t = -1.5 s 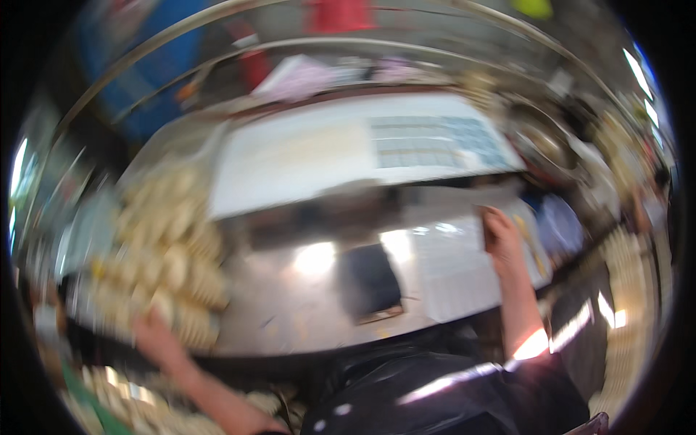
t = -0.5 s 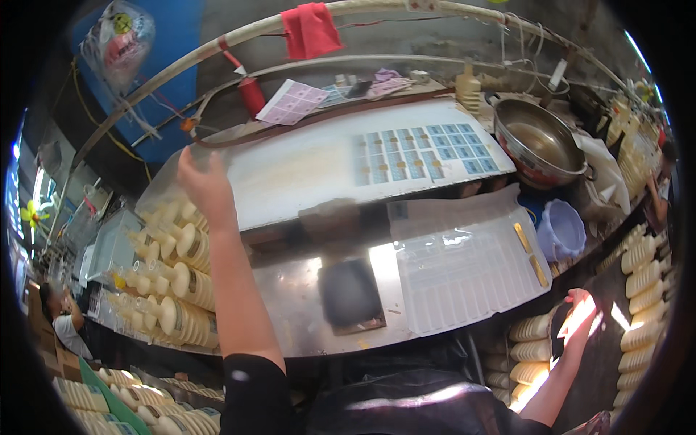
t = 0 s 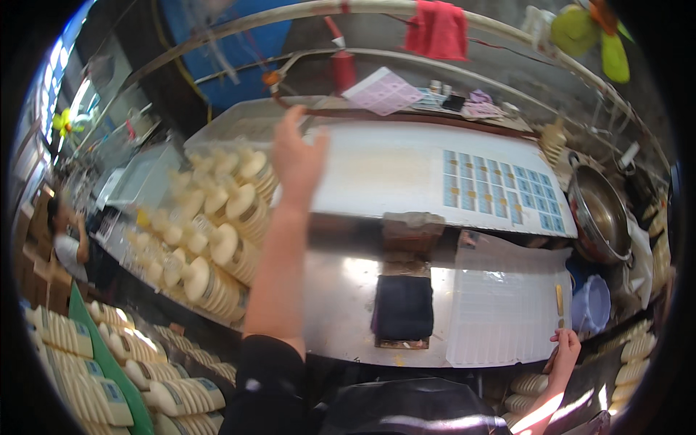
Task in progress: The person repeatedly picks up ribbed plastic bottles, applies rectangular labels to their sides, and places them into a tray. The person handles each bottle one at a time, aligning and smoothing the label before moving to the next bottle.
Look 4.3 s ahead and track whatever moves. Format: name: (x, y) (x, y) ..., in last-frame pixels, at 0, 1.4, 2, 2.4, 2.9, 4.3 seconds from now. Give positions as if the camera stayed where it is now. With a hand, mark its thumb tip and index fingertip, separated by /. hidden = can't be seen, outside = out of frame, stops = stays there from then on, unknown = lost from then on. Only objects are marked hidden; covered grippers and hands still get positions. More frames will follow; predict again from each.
small brown scraper: (551, 360) (461, 318) (459, 314) (460, 315) (474, 326) hidden
left hand: (321, 131)/(297, 108) (244, 268)/(226, 253) (197, 258)/(180, 246) (185, 260)/(176, 243) (178, 263)/(171, 243) (504, 288)/(526, 275)
right hand: (564, 329)/(557, 333) (443, 279)/(440, 283) (439, 277)/(436, 282) (439, 277)/(437, 282) (466, 289)/(464, 292) unknown

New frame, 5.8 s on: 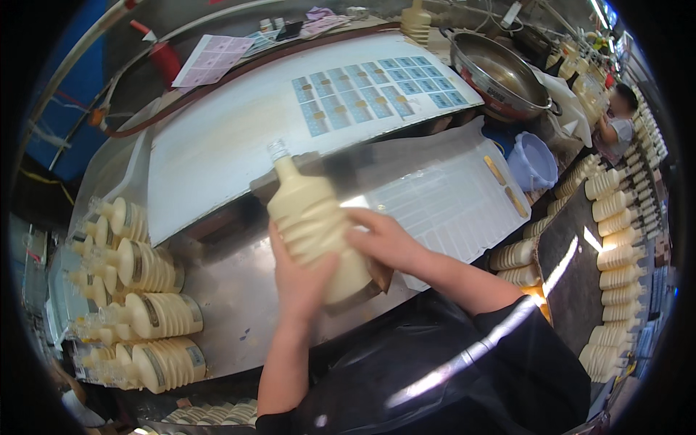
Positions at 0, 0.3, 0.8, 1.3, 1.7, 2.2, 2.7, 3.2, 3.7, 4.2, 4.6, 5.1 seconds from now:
small brown scraper: (380, 273) (414, 259) (454, 207) (431, 175) (436, 243) (413, 215) (405, 209) (450, 284) (453, 291) (456, 297) (459, 303) hidden
blue rectangular barcode label: (364, 157) (364, 157) (364, 157) (364, 157) (364, 157) (364, 157) (361, 161) (415, 224) (427, 250) (434, 267) (429, 280) (345, 293)
left hand: (334, 253)/(277, 218) (319, 261)/(268, 226) (319, 274)/(264, 238) (329, 272)/(266, 239) (328, 267)/(265, 237) (323, 270)/(266, 235) (329, 277)/(270, 242) (344, 284)/(306, 256) (341, 280)/(310, 254) (339, 281)/(314, 256) (340, 282)/(293, 255) (334, 292)/(289, 253)
right hand: (345, 235)/(342, 219) (394, 227)/(392, 219) (452, 175)/(449, 164) (421, 142)/(415, 129) (420, 211)/(415, 200) (400, 185)/(384, 170) (393, 180)/(368, 163) (433, 248)/(422, 228) (438, 268)/(427, 251) (442, 281)/(436, 266) (437, 276)/(434, 269) (364, 292)/(353, 279)

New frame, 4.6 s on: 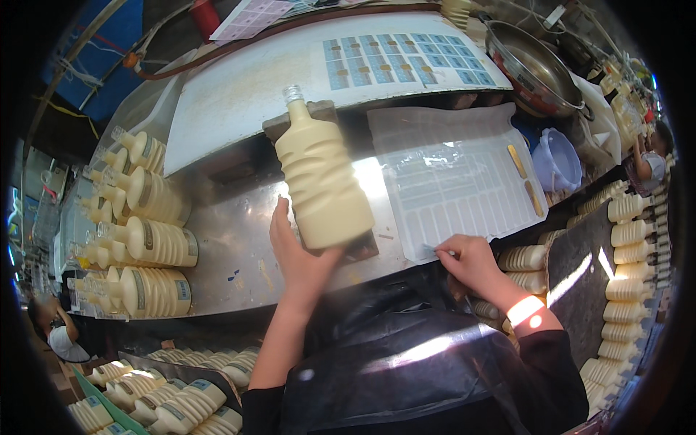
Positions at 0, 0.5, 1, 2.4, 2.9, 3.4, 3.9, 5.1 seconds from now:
small brown scraper: (457, 288) hidden hidden (393, 262) (390, 263) (388, 262) (388, 262) (387, 252)
blue rectangular barcode label: (428, 251) (329, 229) (337, 220) stops
left hand: (339, 236)/(296, 200) (326, 240)/(292, 195) (322, 212)/(298, 191) (325, 231)/(296, 197) (331, 231)/(297, 196) (331, 230)/(296, 196) (333, 228)/(295, 196) (317, 219)/(291, 198)
right hand: (440, 254)/(438, 247) (357, 245)/(347, 227) (372, 250)/(367, 232) (356, 221)/(354, 190) (353, 225)/(354, 199) (351, 227)/(352, 202) (352, 227)/(352, 202) (363, 210)/(369, 191)

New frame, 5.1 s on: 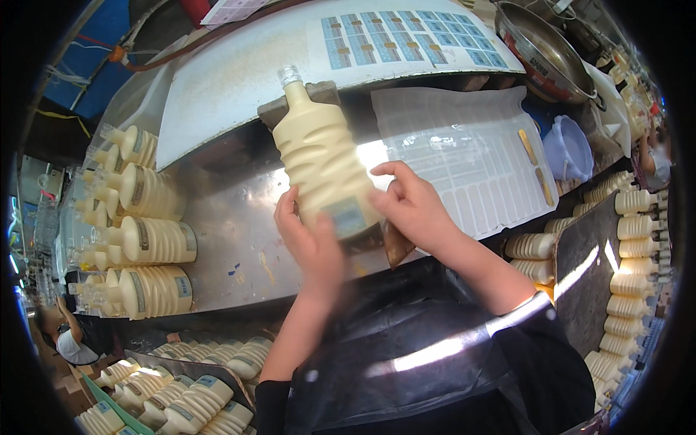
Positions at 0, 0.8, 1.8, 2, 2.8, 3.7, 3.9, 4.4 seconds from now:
small brown scraper: (396, 245) (378, 190) (340, 215) (381, 196) (348, 220) (349, 203) (353, 197) (363, 184)
blue rectangular barcode label: (345, 217) (346, 220) (320, 223) (336, 220) (342, 214) (336, 222) (333, 222) (340, 218)
left hand: (320, 211)/(292, 188) (315, 208)/(298, 190) (303, 215)/(287, 190) (322, 222)/(288, 194) (335, 233)/(296, 194) (334, 232)/(307, 199) (335, 232)/(308, 200) (339, 232)/(312, 202)
right hand: (370, 201)/(375, 179) (377, 186)/(371, 177) (350, 222)/(355, 200) (381, 203)/(390, 180) (356, 228)/(358, 205) (359, 205)/(356, 189) (364, 211)/(363, 189) (369, 193)/(368, 168)

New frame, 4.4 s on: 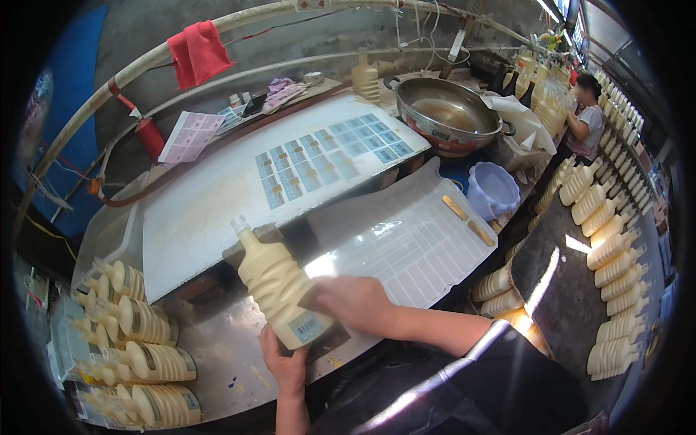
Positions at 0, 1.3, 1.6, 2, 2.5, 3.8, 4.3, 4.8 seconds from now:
small brown scraper: (312, 298) (342, 313) (448, 268) (442, 282) (453, 278) (398, 283) (314, 271) (318, 282)
blue rectangular barcode label: (307, 326) (293, 330) (294, 330) (289, 331) (291, 328) hidden hidden hidden
gold strip label: (455, 208) (455, 208) (455, 208) (436, 223) (425, 249) (357, 266) (255, 263) (265, 267)
left hand: (308, 337)/(280, 319) (297, 336)/(273, 319) (297, 338)/(271, 320) (297, 341)/(270, 321) (293, 337)/(269, 320) (317, 336)/(313, 310) (244, 280)/(235, 268) (243, 273)/(248, 268)
right hand: (319, 304)/(313, 285) (347, 308)/(340, 298) (441, 240)/(439, 242) (439, 257)/(442, 245) (449, 254)/(437, 240) (365, 258)/(370, 261) (273, 248)/(281, 255) (281, 255)/(289, 259)

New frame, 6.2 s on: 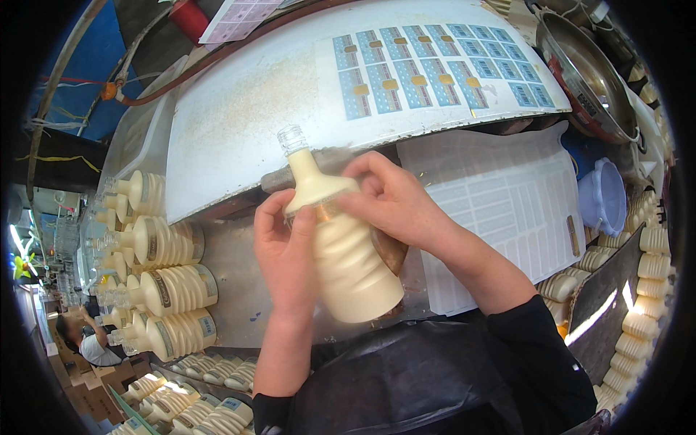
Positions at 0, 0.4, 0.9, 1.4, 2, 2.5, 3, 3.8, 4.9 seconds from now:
small brown scraper: (391, 249) (397, 239) (394, 248) (396, 248) (356, 198) (401, 223) (395, 238) stops
right hand: (341, 200)/(348, 182) (350, 186)/(345, 177) (346, 197)/(346, 184) (347, 193)/(346, 183) (374, 187)/(371, 168) (379, 173)/(371, 170) (349, 188)/(345, 178) (354, 186)/(347, 180) (355, 187)/(349, 180)

